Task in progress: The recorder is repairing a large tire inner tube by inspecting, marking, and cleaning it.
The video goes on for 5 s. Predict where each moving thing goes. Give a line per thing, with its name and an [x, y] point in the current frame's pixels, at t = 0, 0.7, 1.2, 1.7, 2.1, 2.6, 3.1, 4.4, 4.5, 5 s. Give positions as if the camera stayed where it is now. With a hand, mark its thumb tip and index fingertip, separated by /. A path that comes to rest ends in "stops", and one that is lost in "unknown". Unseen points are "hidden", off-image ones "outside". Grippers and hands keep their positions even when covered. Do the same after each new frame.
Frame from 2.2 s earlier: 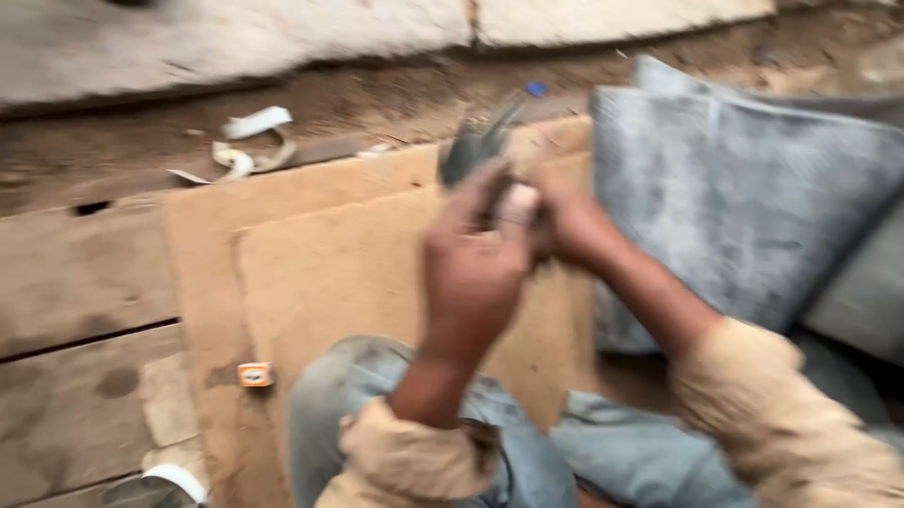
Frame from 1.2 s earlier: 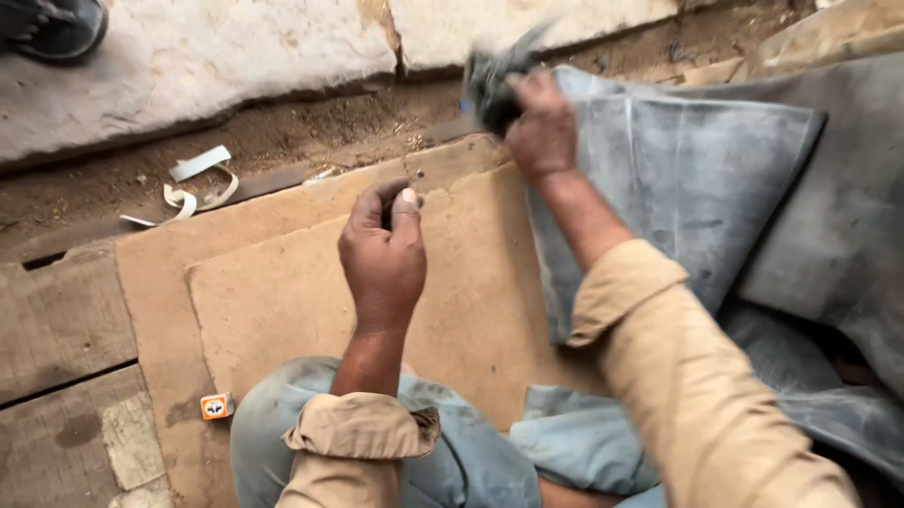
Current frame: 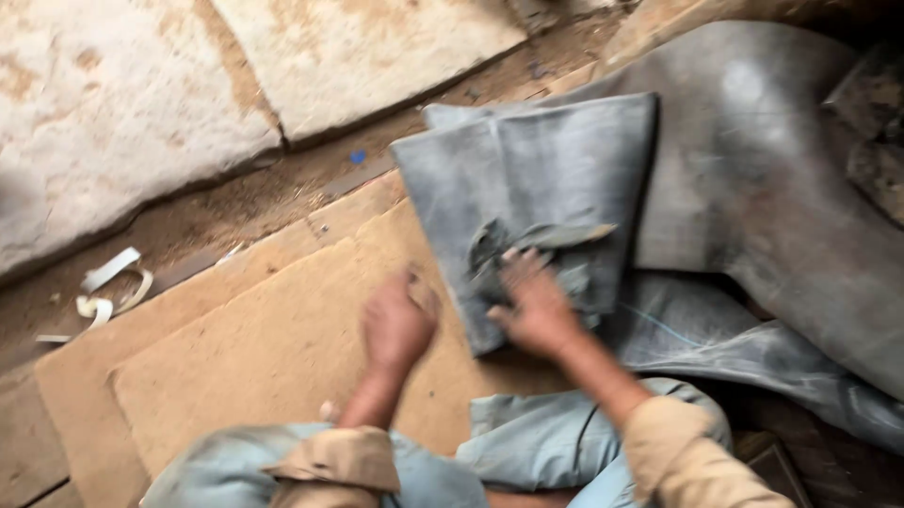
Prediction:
dark green cloth rag: [530, 254] [395, 167] [542, 200] [457, 143] [574, 163] [636, 207] [556, 149] [621, 236] [614, 252] [497, 310]
left hand: [430, 290]/[415, 271] [482, 342]/[485, 300] [469, 347]/[487, 298] [430, 321]/[424, 315] [436, 307]/[432, 304] [430, 299]/[424, 296] [434, 287]/[426, 276] [454, 293]/[444, 264] [454, 291]/[442, 261] [443, 258]/[418, 243]
right hand: [494, 308]/[502, 270] [415, 215]/[419, 171] [513, 244]/[549, 213] [455, 182]/[475, 146] [561, 197]/[607, 175] [604, 261]/[625, 249] [545, 190]/[567, 151] [600, 262]/[640, 239] [594, 276]/[598, 254] [507, 341]/[518, 299]

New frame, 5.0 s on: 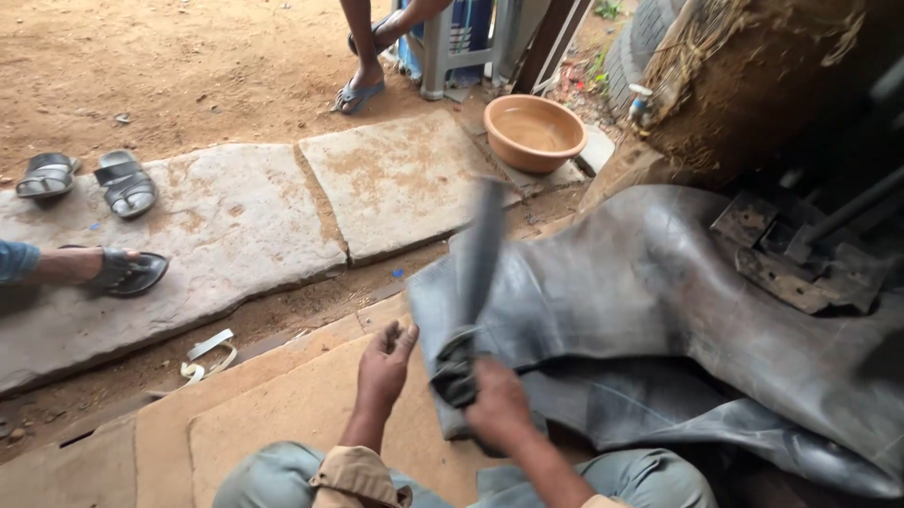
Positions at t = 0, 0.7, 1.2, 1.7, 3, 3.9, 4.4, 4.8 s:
dark green cloth rag: [456, 374] [535, 398] [547, 390] hidden [536, 385] [517, 382] [521, 333] [523, 397]
large gray rubber inner tube: [621, 296] [556, 315] [560, 324] [508, 299] [557, 309] [575, 314] [561, 306] [565, 307]
left hand: [414, 332]/[399, 327] [368, 371]/[325, 368] [377, 371]/[371, 384] [356, 335]/[345, 325] [409, 386]/[390, 375] [490, 341]/[472, 324] [488, 324]/[473, 318] [495, 420]/[471, 360]
right hand: [465, 401]/[473, 365] [532, 395]/[535, 379] [524, 414]/[557, 394] [440, 430]/[444, 431] [556, 393]/[555, 386] [531, 406]/[523, 379] [527, 345]/[536, 326] [540, 413]/[530, 394]

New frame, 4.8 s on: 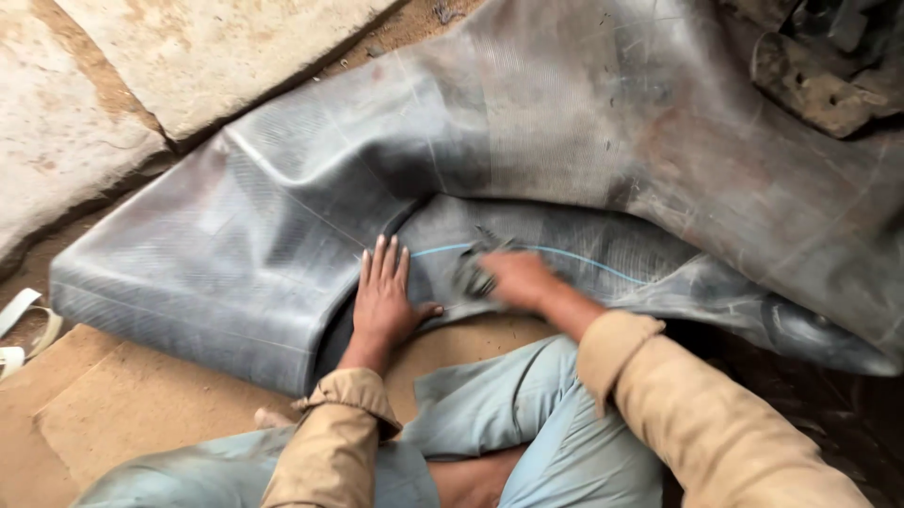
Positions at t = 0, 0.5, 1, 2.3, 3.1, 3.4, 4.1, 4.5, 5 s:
dark green cloth rag: [475, 268] [617, 216] [499, 269] [473, 253] [514, 242] [432, 307] [377, 322] [372, 305] [373, 301]
large gray rubber inner tube: [516, 148] [521, 146] [521, 146] [521, 146] [516, 153] [535, 145] stops
left hand: [442, 310]/[401, 245] [443, 332]/[399, 262] [429, 338]/[378, 267] [323, 330]/[295, 325] [306, 347]/[297, 340] [309, 343]/[297, 335] [376, 311]/[383, 296] [372, 308]/[371, 299] [374, 303]/[373, 299]
right hand: [495, 283]/[482, 263] [608, 219]/[629, 217] [504, 270]/[495, 246] [455, 289]/[445, 276] [490, 273]/[510, 245] [441, 321]/[445, 298] [408, 327]/[401, 306] [829, 144]/[802, 161] [876, 84]/[895, 121]

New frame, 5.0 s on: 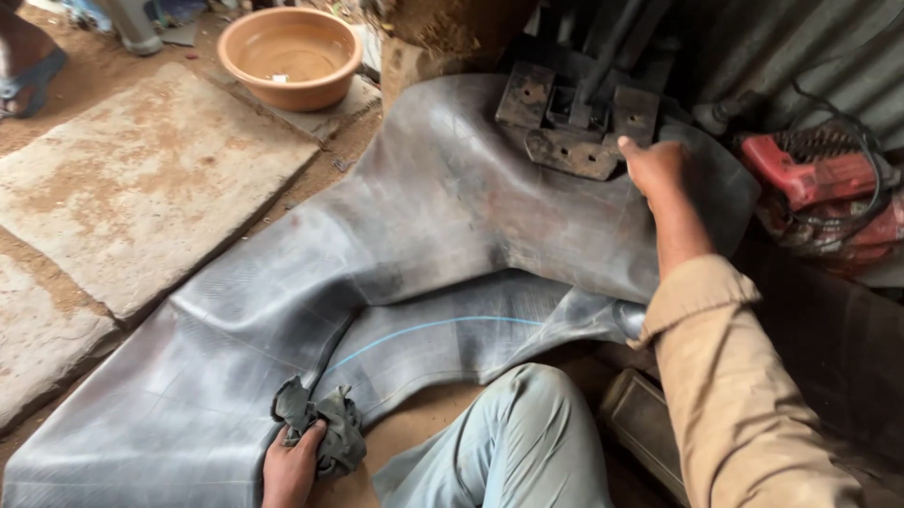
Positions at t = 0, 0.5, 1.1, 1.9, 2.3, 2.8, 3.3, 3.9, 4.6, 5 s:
dark green cloth rag: [319, 421] [320, 417] [321, 418] [321, 412] [328, 415] [326, 411] [349, 365] [398, 346] [365, 344] [286, 301]
angled metal plate with holes: [572, 152] [573, 151] [543, 266] [517, 266] hidden hidden hidden hidden hidden hidden
rectangular metal plate with hole: [634, 116] [634, 116] [634, 116] [634, 116] [634, 116] [634, 116] [634, 116] [614, 117] [614, 171] [592, 174]
left hand: [319, 422]/[320, 419] [321, 420]/[319, 416] [321, 419]/[320, 414] [322, 415]/[310, 409] [330, 416]/[322, 411] [329, 414]/[315, 407] [353, 377]/[345, 374] [402, 381]/[393, 349] [352, 359]/[337, 341] [272, 313]/[254, 296]
right hand: [622, 141]/[650, 158] [609, 147]/[626, 164] [525, 297]/[512, 311] [546, 248]/[527, 249] [526, 244]/[522, 246] [468, 302]/[468, 301] [598, 127]/[628, 124] [583, 149]/[649, 138] [572, 195]/[640, 173] [552, 200]/[613, 171]

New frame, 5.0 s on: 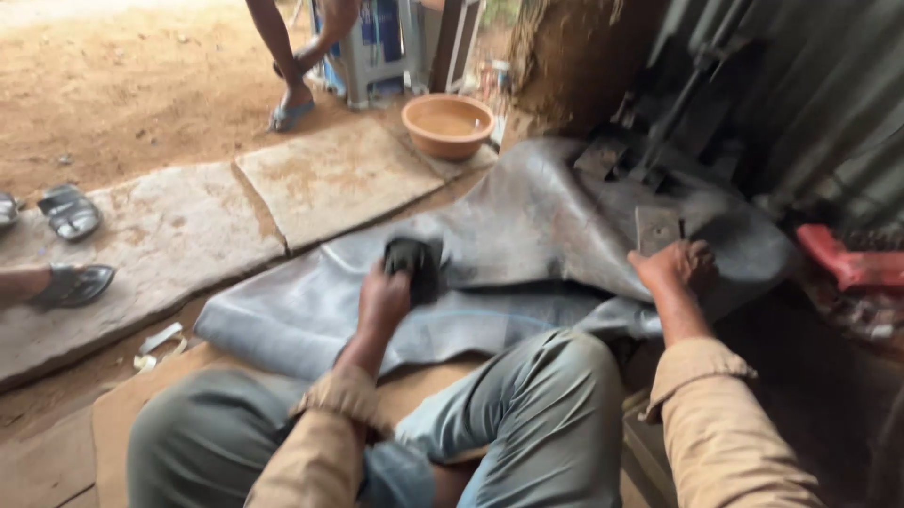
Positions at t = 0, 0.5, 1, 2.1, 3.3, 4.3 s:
dark green cloth rag: [412, 265] [531, 240] [497, 276] [481, 296] [497, 285] [496, 286]
rectangular metal plate with hole: [657, 229] [661, 258] [648, 263] [597, 312] hidden hidden
left hand: [403, 268]/[394, 257] [523, 230]/[520, 225] [489, 272]/[483, 265] [473, 293]/[465, 286] [487, 284]/[484, 274] [486, 287]/[483, 274]
right hand: [627, 255]/[687, 244] [622, 284]/[694, 273] [634, 286]/[688, 282] [622, 311]/[609, 313] [636, 288]/[632, 285] [586, 178]/[624, 181]

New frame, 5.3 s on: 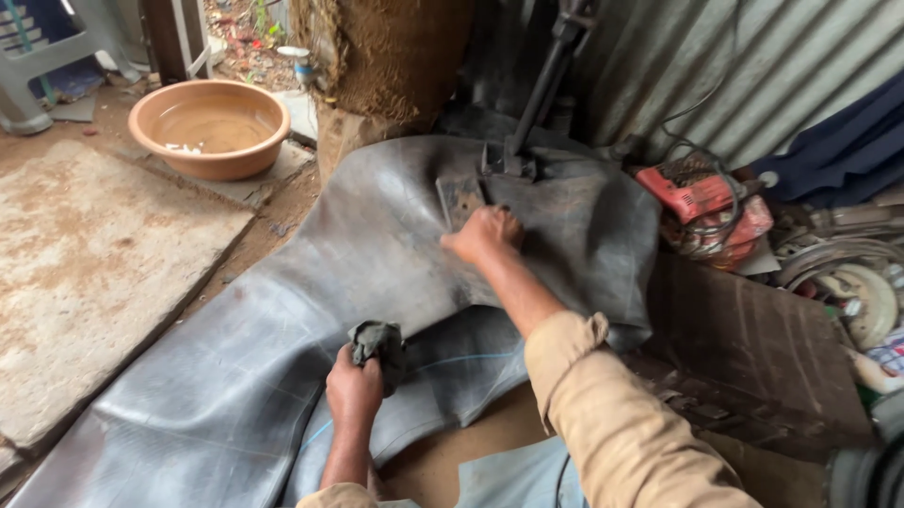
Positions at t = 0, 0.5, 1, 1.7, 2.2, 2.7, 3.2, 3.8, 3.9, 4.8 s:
dark green cloth rag: [379, 350] [380, 370] [397, 379] [397, 371] [402, 363] [423, 371] [459, 380] [428, 338] [465, 281] [562, 218]
rusty rectangular metal plate: [462, 199] [440, 383] [483, 346] [482, 330] hidden hidden hidden hidden hidden hidden
left hand: [370, 356]/[357, 341] [371, 373]/[356, 362] [391, 380]/[377, 368] [392, 373]/[380, 360] [395, 367]/[384, 353] [408, 368]/[401, 362] [370, 382]/[372, 391] [377, 367]/[394, 374] [374, 367]/[382, 379] [409, 364]/[410, 365]
right hand: [443, 240]/[483, 219] [463, 390]/[456, 410] [496, 343]/[468, 363] [496, 298]/[492, 302] [505, 287]/[500, 279] [439, 394]/[451, 348] [468, 403]/[468, 371] [439, 371]/[443, 337] [473, 311]/[482, 282] [543, 233]/[562, 215]

